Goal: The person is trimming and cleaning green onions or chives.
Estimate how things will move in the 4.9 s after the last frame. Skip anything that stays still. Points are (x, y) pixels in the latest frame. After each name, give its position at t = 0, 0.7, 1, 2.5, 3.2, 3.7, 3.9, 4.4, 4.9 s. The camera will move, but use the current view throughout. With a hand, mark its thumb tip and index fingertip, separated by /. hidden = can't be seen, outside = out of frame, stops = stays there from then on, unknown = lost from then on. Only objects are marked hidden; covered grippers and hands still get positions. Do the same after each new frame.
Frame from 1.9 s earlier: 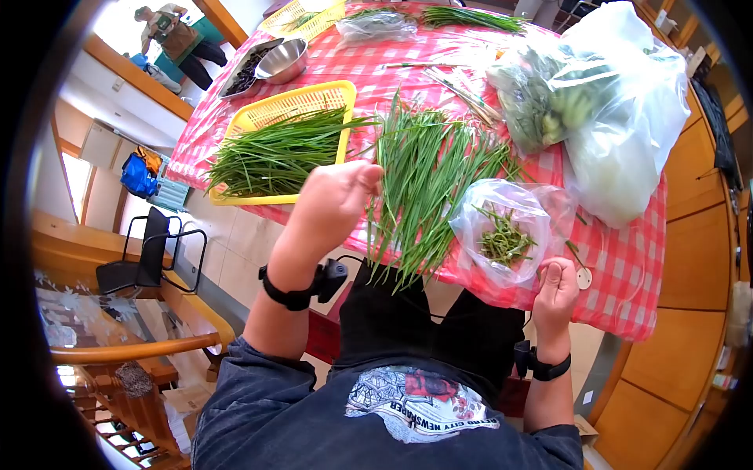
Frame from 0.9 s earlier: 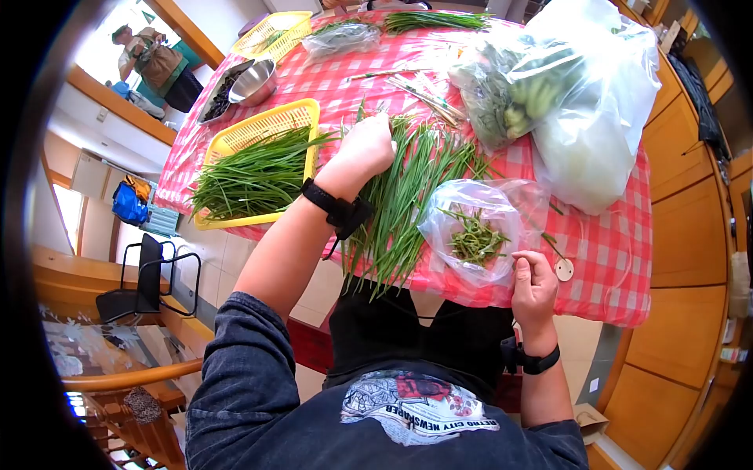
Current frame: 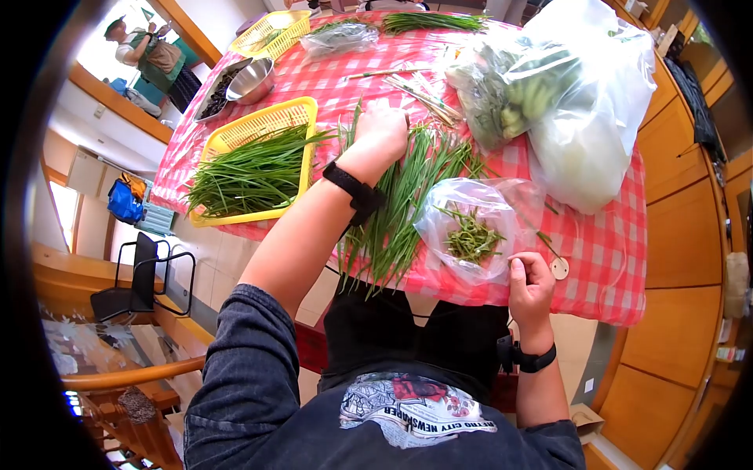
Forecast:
short green chive stalk: hidden (408, 144) (397, 181) (408, 237) (451, 239) (453, 254) (449, 259) (439, 255) (446, 257)
left hand: (403, 128)/(401, 124) (399, 146)/(392, 140) (377, 183)/(377, 177) (400, 235)/(398, 229) (450, 239)/(452, 230) (446, 250)/(444, 245) (442, 257)/(438, 253) (432, 252)/(427, 249) (437, 258)/(435, 251)
right hand: (515, 258)/(512, 259) (514, 257)/(511, 259) (515, 257)/(511, 257) (471, 242)/(472, 241) (470, 246)/(474, 238) (463, 255)/(468, 251) (461, 263)/(466, 259) (481, 259)/(483, 259) (456, 260)/(458, 245)

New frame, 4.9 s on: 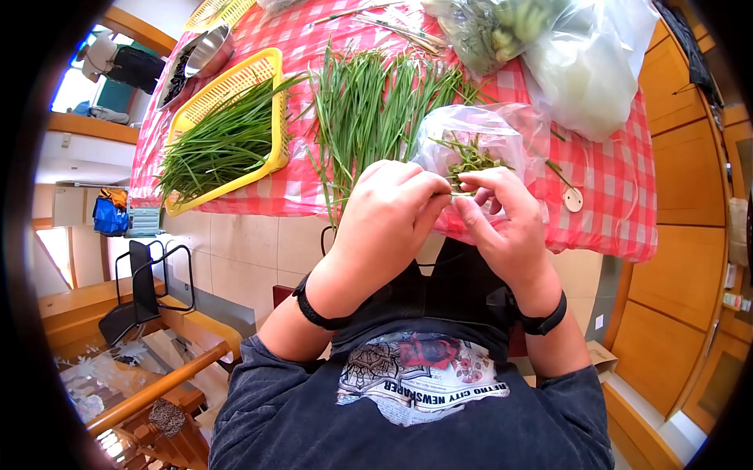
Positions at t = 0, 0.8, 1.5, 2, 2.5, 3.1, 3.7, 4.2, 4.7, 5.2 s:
short green chive stalk: (454, 194) (444, 197) (395, 188) hidden hidden hidden hidden hidden hidden hidden
long leafy chive stalk: hidden hidden hidden hidden hidden hidden hidden (346, 47) (333, 22) outside
left hand: (444, 196)/(440, 188) (435, 196)/(429, 191) (406, 182)/(400, 174) (166, 139)/(175, 133) (218, 122)/(217, 128) (386, 99)/(378, 75) (382, 77)/(371, 73) (346, 33)/(333, 36) outside outside
right hand: (466, 196)/(466, 178) (458, 194)/(459, 195) (516, 182)/(515, 203) (535, 189)/(529, 200) (534, 191)/(526, 191) (527, 189)/(525, 199) stops

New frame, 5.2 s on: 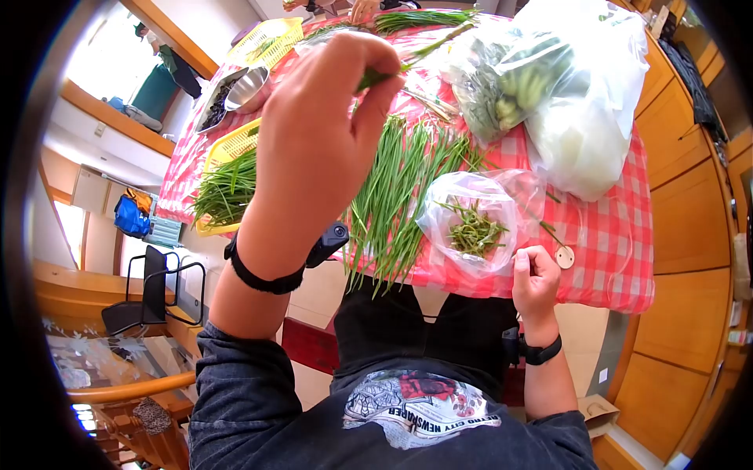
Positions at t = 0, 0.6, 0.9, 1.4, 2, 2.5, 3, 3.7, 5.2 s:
long leafy chive stalk: (374, 78) (337, 177) (349, 209) (357, 229) (363, 228) (354, 215) (362, 209) (371, 216) (389, 228)
left hand: (396, 81)/(381, 61) (405, 193)/(407, 186) (416, 231)/(419, 221) (420, 252)/(426, 245) (432, 251)/(436, 241) (404, 231)/(408, 224) (433, 235)/(438, 228) (442, 239)/(448, 231) (435, 234)/(436, 227)
right hand: (519, 248)/(517, 257) (517, 249)/(516, 257) (519, 249)/(517, 257) (475, 261)/(480, 240) (449, 253)/(450, 244) (492, 233)/(491, 241) (477, 232)/(479, 221) (457, 243)/(464, 235) (452, 244)/(455, 226)

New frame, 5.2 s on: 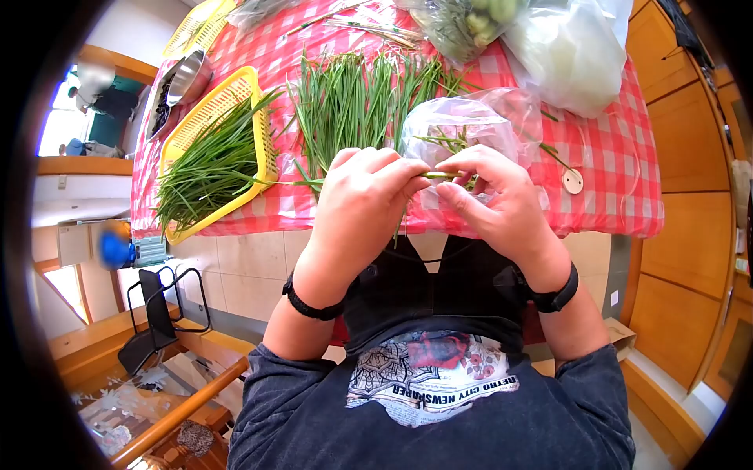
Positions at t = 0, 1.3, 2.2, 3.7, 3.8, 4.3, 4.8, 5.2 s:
long leafy chive stalk: (365, 180) (367, 180) (430, 178) (444, 171) (446, 171) (448, 171) (444, 170) (442, 160)
left hand: (423, 175)/(422, 166) (419, 177)/(416, 166) (346, 190)/(345, 178) (385, 198)/(380, 172) (388, 196)/(383, 170) (385, 200)/(385, 187) (382, 199)/(383, 187) (381, 197)/(379, 190)
right hand: (446, 183)/(446, 161) (478, 177)/(475, 143) (520, 176)/(512, 174) (545, 172)/(527, 178) stops

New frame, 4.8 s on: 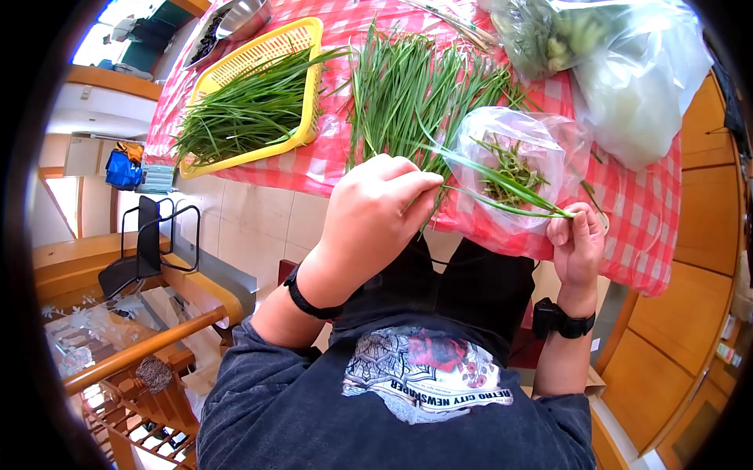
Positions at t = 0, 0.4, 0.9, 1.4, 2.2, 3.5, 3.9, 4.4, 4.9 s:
long leafy chive stalk: (494, 179) (499, 169) (498, 171) (519, 158) (525, 166) (531, 190) (523, 203) (516, 218) (523, 229)
left hand: (428, 189)/(433, 178) (428, 188)/(430, 180) (428, 188)/(425, 184) (495, 208)/(490, 199) (523, 246)/(529, 229) (521, 192)/(537, 173) (527, 215)/(537, 190) (536, 223)/(556, 189) (547, 237)/(563, 207)

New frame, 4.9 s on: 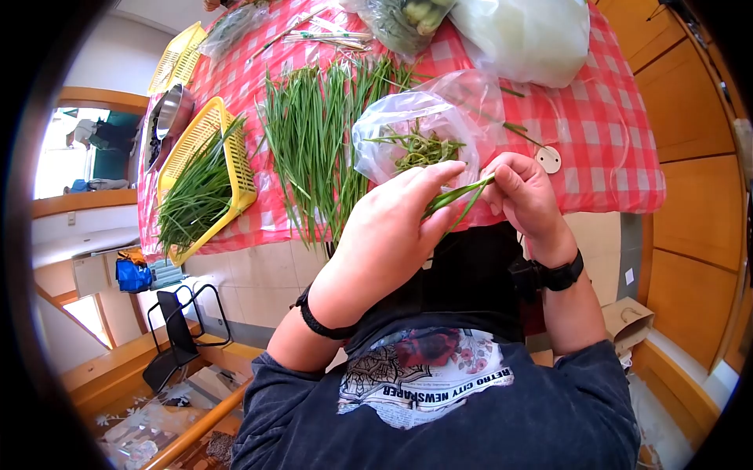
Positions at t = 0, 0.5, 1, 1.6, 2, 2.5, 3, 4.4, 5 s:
long leafy chive stalk: (433, 206) (443, 234) (431, 219) (403, 242) (361, 274) (328, 286) (286, 287) hidden hidden
left hand: (457, 203)/(459, 166) (470, 200)/(466, 183) (457, 211)/(450, 204) (436, 232)/(431, 222) (396, 272)/(392, 260) (367, 289)/(360, 276) (312, 290)/(311, 283) (190, 188)/(209, 212) (292, 88)/(288, 81)
right hand: (503, 162)/(487, 175) (490, 174)/(479, 186) (480, 181)/(473, 183) (464, 192)/(456, 191) (468, 194)/(465, 206) (385, 277)/(388, 264) (390, 221)/(397, 231) (488, 171)/(496, 197) (488, 176)/(493, 189)

